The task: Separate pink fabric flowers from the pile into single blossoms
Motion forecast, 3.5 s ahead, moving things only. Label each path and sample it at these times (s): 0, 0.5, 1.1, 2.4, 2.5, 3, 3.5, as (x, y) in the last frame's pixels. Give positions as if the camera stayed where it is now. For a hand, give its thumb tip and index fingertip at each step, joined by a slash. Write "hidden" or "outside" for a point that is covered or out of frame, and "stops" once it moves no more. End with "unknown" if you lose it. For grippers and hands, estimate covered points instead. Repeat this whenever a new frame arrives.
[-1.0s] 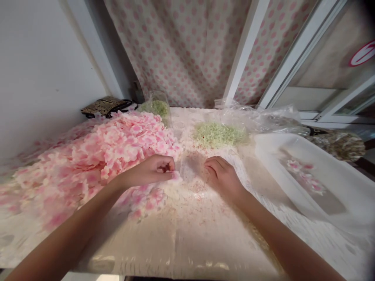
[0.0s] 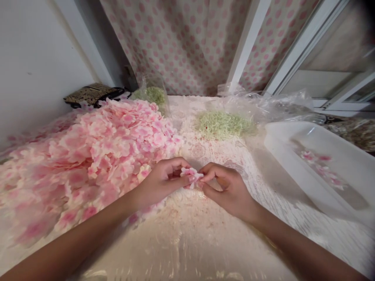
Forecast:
small pink fabric blossom: (192, 176) (191, 169) (195, 177) (211, 165) (208, 165) (204, 193) (203, 197)
left hand: (194, 177)/(192, 178) (188, 170)/(190, 177) (195, 181)/(198, 179) (186, 190)/(181, 201) (187, 182)/(187, 192) (196, 195)/(199, 200) (195, 196)/(199, 204)
right hand: (201, 184)/(205, 187) (206, 177)/(210, 176) (201, 183)/(201, 184) (212, 166)/(211, 166) (210, 167)/(209, 162) (208, 193)/(203, 202) (212, 194)/(204, 203)

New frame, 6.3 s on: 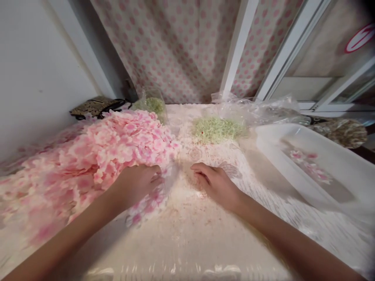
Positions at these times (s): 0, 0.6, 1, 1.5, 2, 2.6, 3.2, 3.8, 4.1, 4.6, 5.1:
small pink fabric blossom: hidden (190, 178) (188, 182) (196, 183) (194, 189) (192, 191) hidden hidden hidden hidden hidden
pink and white fabric blossom: hidden hidden hidden hidden hidden (184, 174) (188, 187) (191, 192) (192, 190) (194, 198) (195, 206)
left hand: (162, 177)/(158, 178) (184, 178)/(178, 186) (187, 186)/(183, 192) (176, 177)/(175, 178) (155, 164)/(153, 169) (178, 185)/(170, 194) (182, 190)/(175, 201) (184, 198)/(182, 202) (180, 189)/(183, 197) (183, 198)/(186, 206) (182, 205)/(185, 213)
right hand: (199, 174)/(193, 177) (195, 183)/(197, 183) (192, 186)/(196, 188) (195, 183)/(193, 181) (193, 188)/(192, 190) (191, 190)/(191, 191) (191, 193)/(192, 192) (193, 189)/(188, 186) (196, 187)/(193, 186) (194, 195)/(192, 202) (194, 202)/(192, 206)

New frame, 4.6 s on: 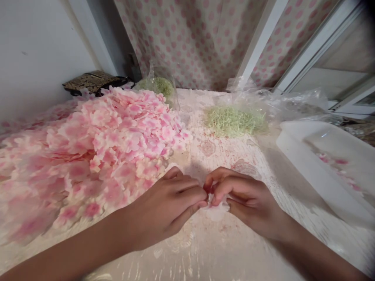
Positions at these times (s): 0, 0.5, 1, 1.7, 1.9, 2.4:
pink and white fabric blossom: (216, 203) (215, 213) (228, 180) (233, 178) (231, 184) (199, 182)
left hand: (200, 201)/(203, 211) (197, 208)/(201, 219) (198, 190)/(207, 163) (188, 180)/(212, 178) (197, 190)/(208, 192) (176, 162)/(178, 167)
right hand: (215, 200)/(215, 211) (212, 206)/(213, 214) (226, 180)/(227, 180) (229, 176)/(236, 179) (228, 184)/(234, 183) (218, 188)/(222, 185)

